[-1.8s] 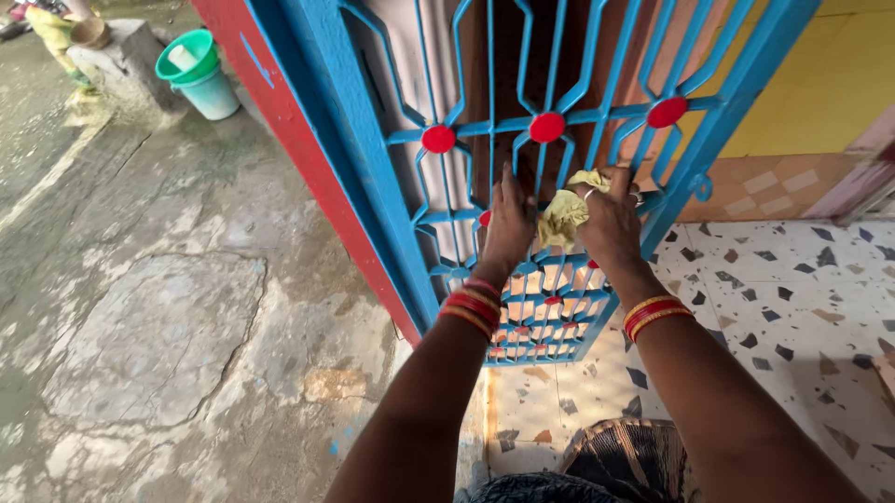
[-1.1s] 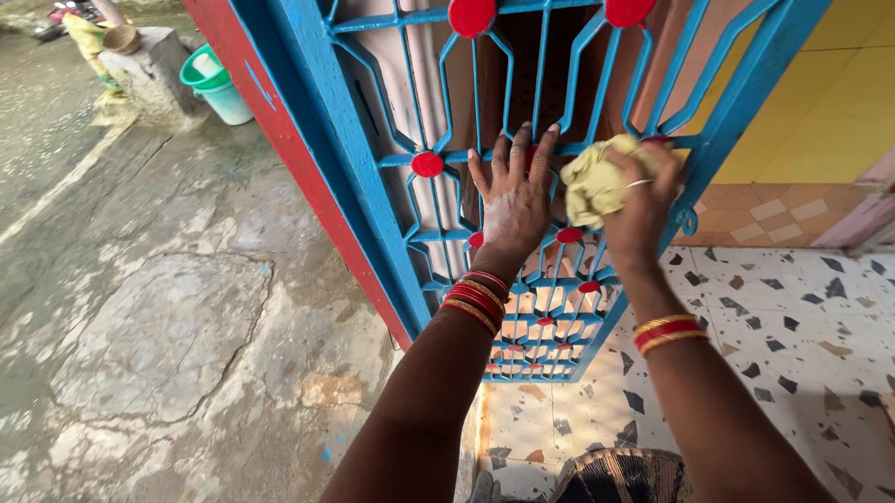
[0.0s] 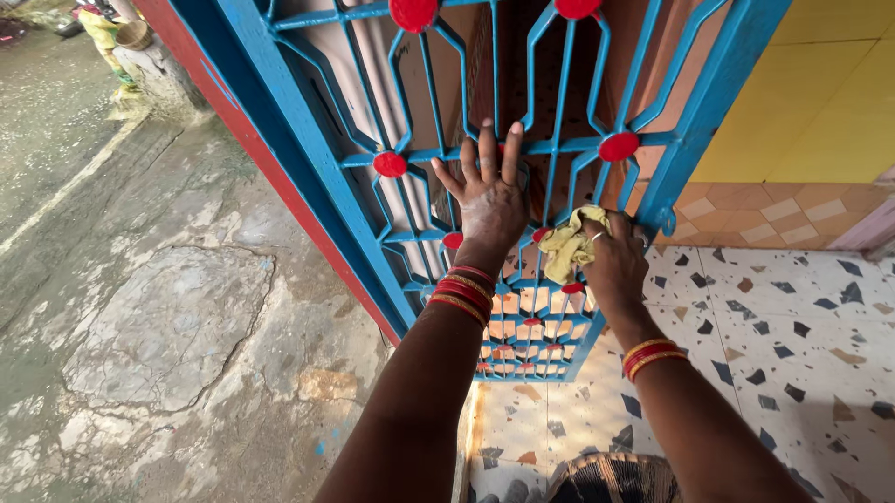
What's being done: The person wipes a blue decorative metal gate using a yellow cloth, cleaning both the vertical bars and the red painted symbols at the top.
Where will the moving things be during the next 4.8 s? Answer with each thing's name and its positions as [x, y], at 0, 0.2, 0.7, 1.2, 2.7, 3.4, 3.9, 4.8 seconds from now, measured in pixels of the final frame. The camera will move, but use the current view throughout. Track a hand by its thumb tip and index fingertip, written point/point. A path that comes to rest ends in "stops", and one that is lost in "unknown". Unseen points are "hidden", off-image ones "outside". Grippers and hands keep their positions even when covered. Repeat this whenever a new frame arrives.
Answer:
yellow cloth: [571, 243] [564, 244] [615, 162] [603, 222] [585, 240] [654, 191] [629, 169] [544, 251]
blue metal grille gate: [510, 182] [508, 186] [499, 176] [501, 178] [496, 182] [492, 181] [491, 175] [514, 196]
left hand: [515, 180]/[514, 125] [522, 178]/[513, 123] [524, 186]/[507, 122] [532, 185]/[506, 121] [554, 216]/[551, 199] [554, 226]/[548, 207] [553, 225]/[546, 202] [491, 273]/[506, 239]
right hand: [590, 259]/[586, 220] [566, 270]/[583, 227] [609, 191]/[646, 158] [607, 257]/[625, 231] [603, 246]/[585, 222] [667, 199]/[658, 174] [638, 192]/[623, 169] [566, 264]/[551, 242]

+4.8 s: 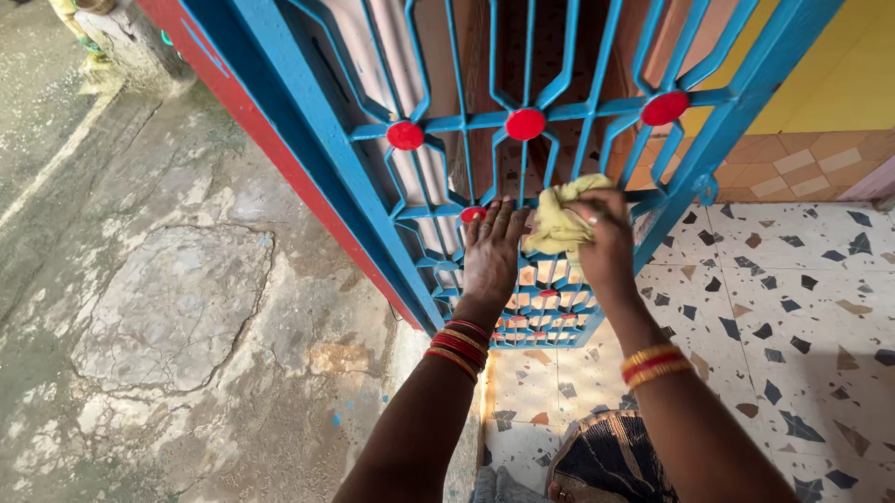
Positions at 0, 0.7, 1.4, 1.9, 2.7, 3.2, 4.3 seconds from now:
yellow cloth: [562, 218] [508, 232] [494, 229] [452, 254] [441, 286] [431, 293] [419, 286]
blue metal grille gate: [529, 161] [529, 170] [530, 169] [532, 189] [507, 216] [494, 218] [496, 221]
left hand: [506, 243]/[522, 207] [484, 234]/[481, 212] [439, 242]/[454, 203] [409, 258]/[405, 240] [401, 270]/[405, 251] [368, 277]/[393, 262] [370, 285]/[393, 268]
right hand: [585, 230]/[570, 208] [508, 251]/[515, 213] [507, 244]/[490, 218] [468, 270]/[440, 259] [448, 302]/[440, 281] [446, 307]/[432, 292] [423, 295]/[414, 275]

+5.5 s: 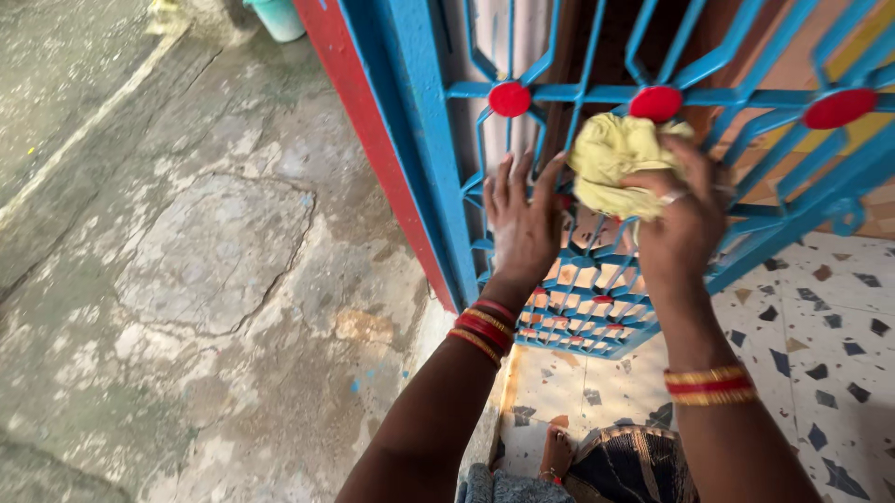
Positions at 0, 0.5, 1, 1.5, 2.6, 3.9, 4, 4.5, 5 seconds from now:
yellow cloth: [620, 165] [708, 3] outside outside outside outside outside outside outside
blue metal grille gate: [629, 154] [654, 100] [673, 59] [671, 25] outside outside outside outside outside
left hand: [556, 201]/[556, 159] outside [664, 5]/outside [626, 14]/outside outside outside outside outside outside
right hand: [640, 207]/[629, 191] [692, 69]/[699, 16] [810, 49]/outside outside outside outside outside outside outside

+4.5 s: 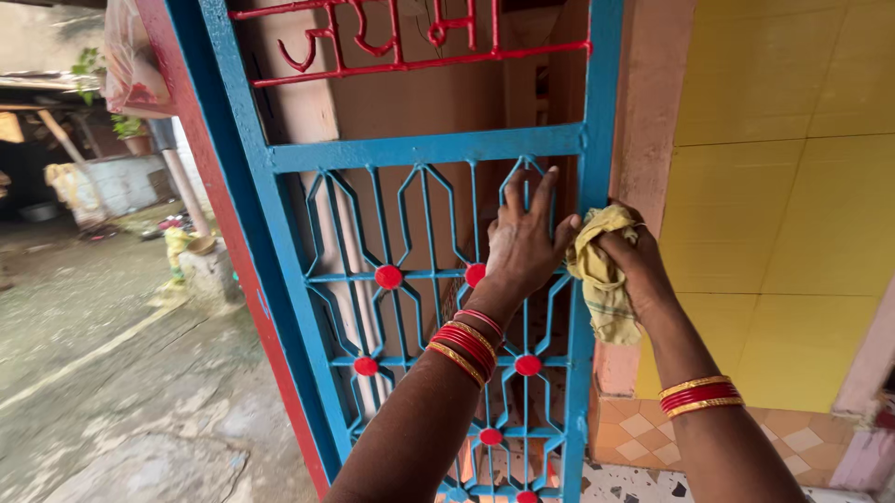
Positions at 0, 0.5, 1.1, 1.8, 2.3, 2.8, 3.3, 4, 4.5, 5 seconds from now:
yellow cloth: [604, 268] [600, 284] [511, 364] [300, 422] [1, 336] outside outside outside hidden hidden
blue metal grille gate: [434, 258] [426, 268] [367, 346] [191, 336] [94, 332] [46, 242] outside outside outside outside
left hand: [579, 220]/[550, 169] [552, 236]/[511, 178] [513, 245]/[413, 179] [120, 340]/outside outside unknown
right hand: [603, 230]/[607, 206] [615, 240]/[589, 244] [509, 308]/[482, 307] [276, 375]/[270, 354] [5, 303]/outside outside outside outside unknown

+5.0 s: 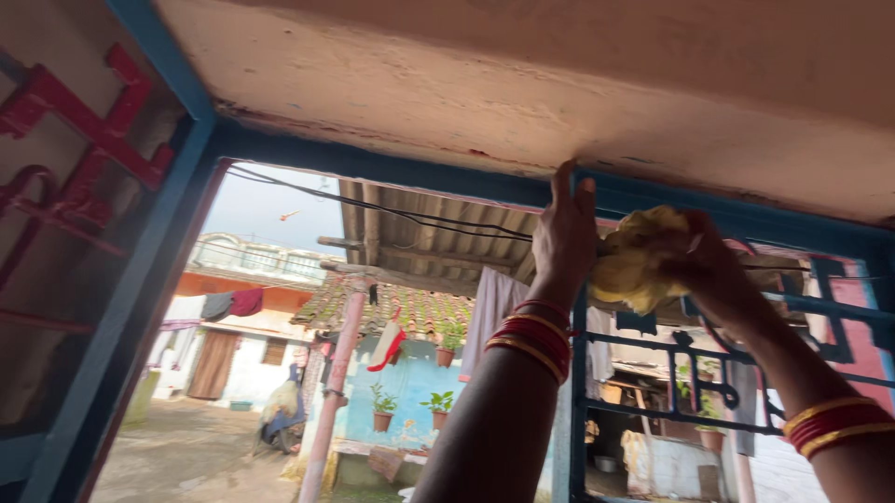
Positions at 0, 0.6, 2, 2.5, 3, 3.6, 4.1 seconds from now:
yellow cloth: [640, 257] [682, 228] [613, 221] [579, 180] [603, 203] [741, 218] [726, 219]
blue metal grille gate: [734, 356] [704, 344] [697, 329] [708, 328] [720, 337] [721, 321] [736, 320]
left hand: [589, 181]/[569, 158] [576, 195]/[559, 172] [567, 200]/[543, 179] [569, 210]/[541, 197] [577, 203]/[567, 200] [661, 220]/[643, 181] [661, 225]/[655, 185]
right hand: [649, 263]/[653, 221] [672, 248]/[702, 211] [609, 239]/[610, 208] [565, 199]/[582, 159] [581, 219]/[587, 197] [739, 206]/[758, 181] [719, 205]/[728, 181]

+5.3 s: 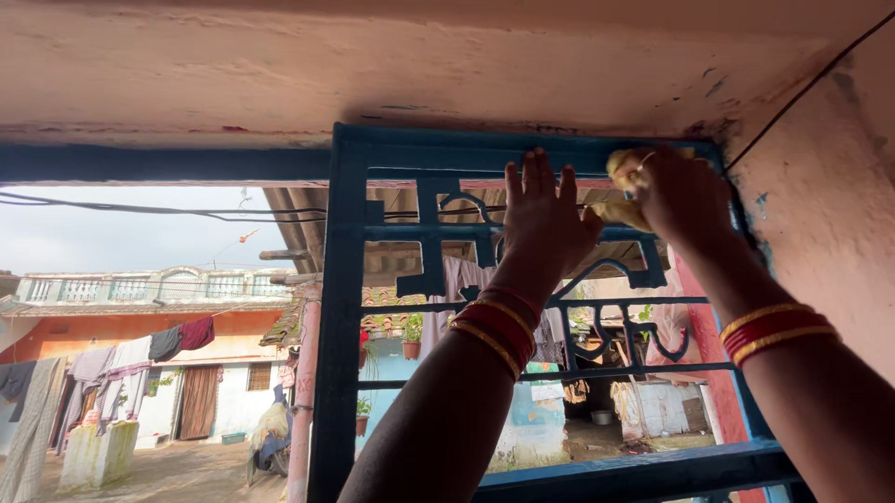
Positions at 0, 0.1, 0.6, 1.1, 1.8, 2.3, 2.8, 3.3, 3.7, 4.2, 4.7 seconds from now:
yellow cloth: [626, 184] [632, 180] [628, 184] [666, 192] [671, 266] [670, 269] [611, 279] [589, 260] [609, 258] [586, 262] [560, 277]
blue metal grille gate: [545, 328] [529, 319] [504, 321] [495, 311] [496, 329] [509, 356] [501, 369] [515, 372] [526, 379] [543, 381] [553, 382]
left hand: [591, 211]/[563, 163] [587, 207]/[564, 165] [598, 213]/[588, 171] [625, 230]/[621, 184] [624, 257]/[626, 210] [543, 268]/[534, 212] [513, 265]/[518, 223] [535, 258]/[536, 218] [534, 260]/[541, 213] [446, 282]/[433, 227] [440, 286]/[437, 235]
right hand: [644, 193]/[631, 176] [654, 187]/[644, 168] [629, 204]/[640, 174] [681, 212]/[687, 192] [683, 274]/[677, 254] [656, 277]/[669, 253] [621, 269]/[616, 244] [597, 279]/[604, 253] [612, 263]/[621, 236] [583, 268]/[592, 247] [538, 264]/[552, 250]

